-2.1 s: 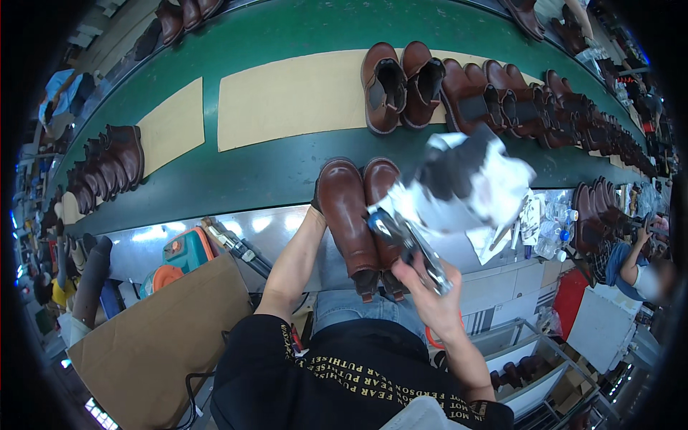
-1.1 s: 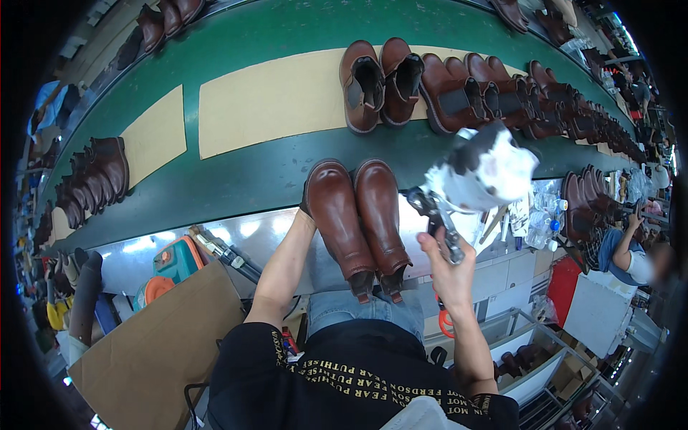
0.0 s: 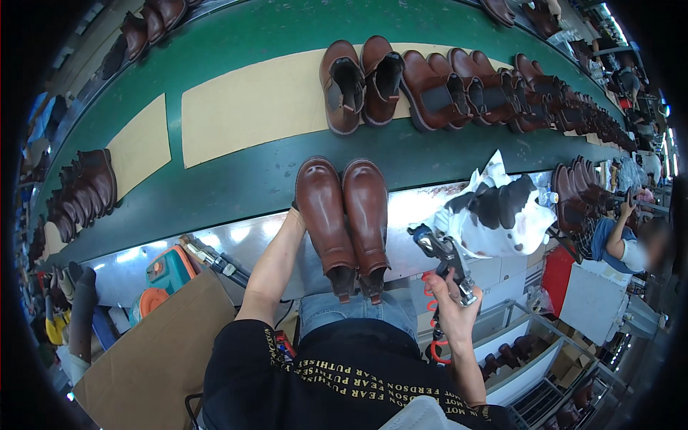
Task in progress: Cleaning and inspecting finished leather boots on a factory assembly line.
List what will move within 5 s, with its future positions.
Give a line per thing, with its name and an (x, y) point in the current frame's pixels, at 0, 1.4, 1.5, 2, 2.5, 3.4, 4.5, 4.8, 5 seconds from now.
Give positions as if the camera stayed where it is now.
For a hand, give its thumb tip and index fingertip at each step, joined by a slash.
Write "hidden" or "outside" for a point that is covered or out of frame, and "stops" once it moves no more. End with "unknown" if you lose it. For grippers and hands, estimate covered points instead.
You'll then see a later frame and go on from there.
brown leather boot: hidden (329, 230) (324, 225) (324, 225) (330, 226) (337, 224) (330, 221) (328, 217) (329, 214)
brown leather boot: hidden (371, 224) (367, 226) (367, 226) (371, 220) (383, 222) (375, 214) (373, 212) (370, 203)
spray gun with cloth-wrapped cup: (468, 231) (443, 210) (443, 210) (445, 209) (449, 208) (481, 248) (482, 269) (488, 287) (443, 270)
right hand: (429, 274)/(434, 280) (426, 250)/(441, 243) (447, 243)/(457, 238) (451, 241)/(455, 237) (391, 232)/(384, 224) (449, 284)/(450, 265) (450, 312)/(457, 292) (448, 327)/(457, 302) (417, 314)/(425, 289)

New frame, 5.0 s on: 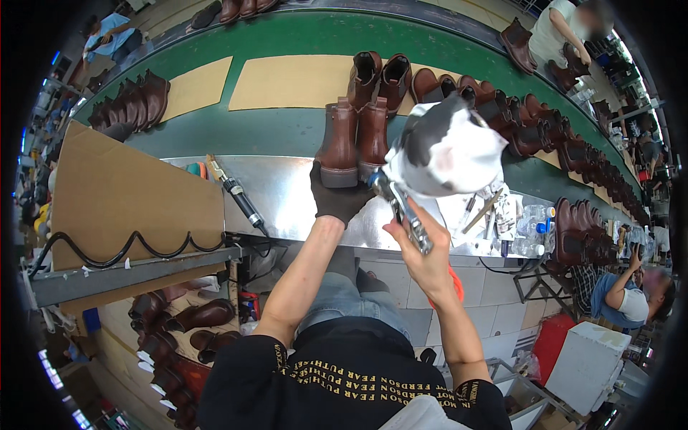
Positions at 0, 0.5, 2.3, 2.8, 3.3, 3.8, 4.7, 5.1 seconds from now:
brown leather boot: (339, 145) (320, 169) (370, 199) (368, 168) (361, 148) (367, 142) (346, 138) (351, 129)
brown leather boot: (372, 137) (357, 174) (337, 200) (325, 171) (323, 153) (330, 148) (299, 145) (291, 141)
spray gun with cloth-wrapped cup: (419, 174) (443, 193) (438, 196) (438, 196) (439, 188) (423, 149) (441, 190) (439, 187)
left hand: (372, 170)/(355, 149) (350, 204)/(331, 174) (309, 186)/(321, 194) (360, 168)/(364, 154) (347, 133)/(352, 122) (353, 127)/(357, 119) (345, 125)/(358, 121) (335, 110)/(349, 100)
right hand: (391, 228)/(402, 200) (421, 211)/(430, 218) (364, 204)/(380, 173) (444, 230)/(464, 226) (410, 219)/(413, 212) (383, 190)/(396, 172) (441, 213)/(441, 211) (464, 209)/(468, 211)

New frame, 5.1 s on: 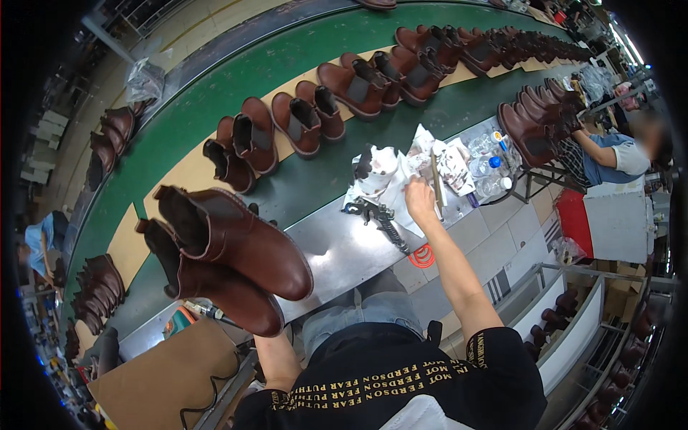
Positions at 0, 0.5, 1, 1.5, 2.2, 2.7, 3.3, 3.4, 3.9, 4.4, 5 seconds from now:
brown leather boot: (245, 242) (293, 224) (268, 199) (236, 168) (298, 2) stops
brown leather boot: (215, 284) (247, 259) (231, 242) (203, 193) (277, 14) (291, 8) stops
brown leather boot: (228, 159) (228, 159) (228, 159) (228, 159) (228, 159) (228, 159) (221, 159) (217, 159) (259, 273) (283, 260) (268, 267)
brown leather boot: (256, 135) (256, 135) (256, 135) (256, 135) (256, 135) (256, 135) (246, 142) (242, 145) (292, 244) (310, 212) (313, 245)
white cloth: (402, 199) (410, 198) (435, 187) (406, 198) stops
left hand: (219, 248)/(224, 221) (231, 218)/(239, 180) (197, 234)/(209, 188) (152, 205)/(173, 163) (197, 175)/(186, 175) (196, 175)/(188, 176) (246, 180)/(242, 169) (237, 172)/(238, 171) (247, 313)/(246, 307) (217, 285)/(256, 267) (257, 261)/(251, 264)
right hand: (409, 188)/(413, 187) (423, 188)/(416, 178) (438, 170)/(429, 164) (150, 131)/(197, 142) outside outside (364, 171)/(358, 148) (350, 185)/(342, 162) (312, 228)/(310, 229) (299, 226)/(293, 228) (324, 230)/(330, 239)

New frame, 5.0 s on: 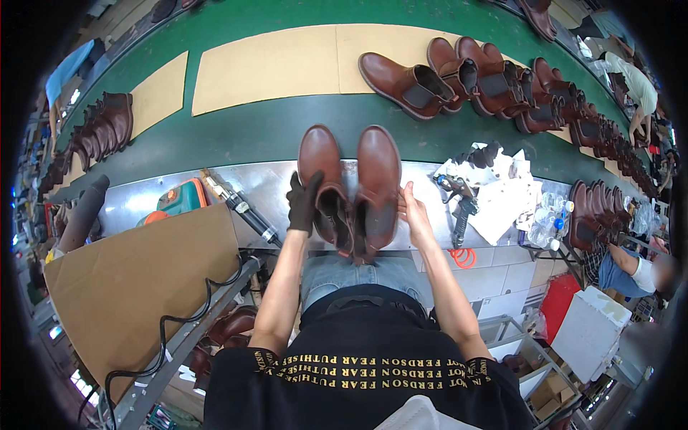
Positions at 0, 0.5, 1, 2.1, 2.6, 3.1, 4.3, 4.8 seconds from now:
brown leather boot: (324, 185) (308, 194) (340, 192) (341, 186) (356, 185) (340, 171) (306, 110) (316, 125)
brown leather boot: (377, 188) (384, 194) (385, 191) (387, 186) (400, 174) (406, 171) (356, 103) (380, 116)
left hand: (324, 175)/(303, 171) (314, 170)/(304, 151) (311, 146)/(324, 149) (330, 146)/(345, 150) (321, 158)/(336, 158) (339, 177)/(355, 162) (337, 158)/(313, 124) (289, 144)/(322, 128)
right hand: (407, 184)/(396, 193) (373, 177)/(394, 146) (375, 178)/(419, 147) (437, 221)/(444, 206) (459, 212)/(474, 212) (429, 165)/(400, 166) (385, 100)/(361, 114) (403, 117)/(370, 120)

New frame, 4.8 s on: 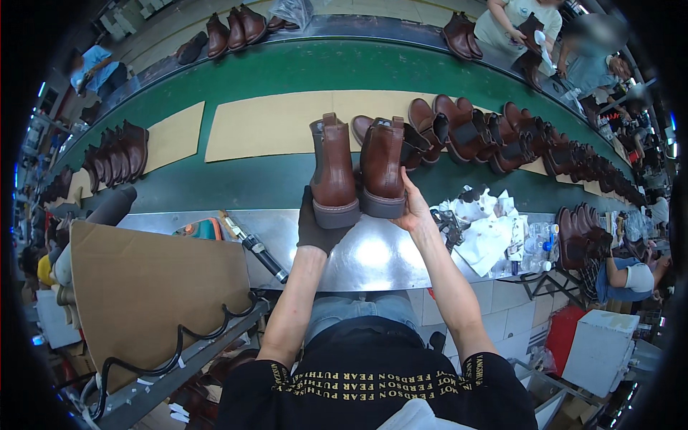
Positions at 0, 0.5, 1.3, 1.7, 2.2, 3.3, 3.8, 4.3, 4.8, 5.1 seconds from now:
brown leather boot: (333, 174) (318, 232) stops
brown leather boot: (383, 170) (402, 174) (399, 185) (398, 221) (381, 251) (411, 281) (421, 283) stops
white cloth: (486, 243) (486, 243) (486, 243) (486, 243) (486, 243) (533, 237) stops
brown touch-up brush pen: hidden hidden hidden hidden hidden (505, 260) (510, 248) (487, 282) (480, 313) (478, 313)
left hand: (312, 187)/(339, 176) (297, 249)/(299, 245) (380, 233)/(374, 207) (345, 272)/(325, 251) (396, 294)/(371, 251) (439, 251)/(419, 251) (453, 256)/(442, 220) (450, 244)/(440, 242) (452, 247)/(442, 232) (453, 247)/(443, 230)
right hand: (402, 167)/(376, 172) (412, 178)/(395, 172) (407, 197)/(389, 195) (418, 217)/(402, 216) (400, 239)/(382, 243) (541, 239)/(543, 244) (494, 255)/(498, 255) (467, 298)/(473, 281) (466, 324)/(474, 311) (466, 323)/(474, 310)

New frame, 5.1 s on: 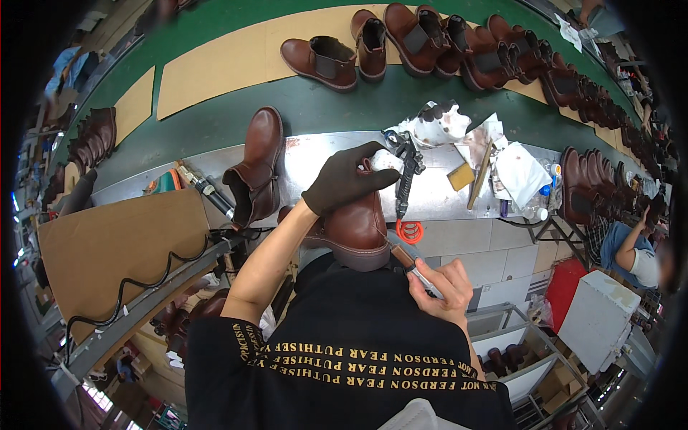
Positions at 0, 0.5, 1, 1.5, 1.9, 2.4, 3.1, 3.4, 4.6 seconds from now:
brown touch-up brush pen: (415, 271) (417, 274) (417, 273) (417, 274) (417, 274) (423, 222) (487, 205) (447, 182) (447, 182)
reddish-brown touch-up brush pen: hidden hidden hidden hidden hidden hidden hidden (483, 178) (426, 214)
small stained white pad: (387, 162) (388, 164) (388, 165) (388, 165) (388, 165) (408, 166) hidden hidden (387, 149)
left hand: (395, 178)/(389, 156) (394, 180)/(389, 156) (395, 181)/(389, 157) (395, 182)/(388, 157) (396, 182)/(390, 156) (387, 168)/(390, 159) (370, 162)/(389, 145) (356, 149)/(377, 152) (392, 160)/(391, 134)
right hand: (415, 276)/(420, 263) (418, 278)/(422, 266) (416, 277)/(422, 266) (417, 277)/(421, 265) (417, 278)/(421, 266) (420, 240)/(426, 218) (458, 233)/(466, 207) (470, 188)/(482, 171) (430, 230)/(431, 205)

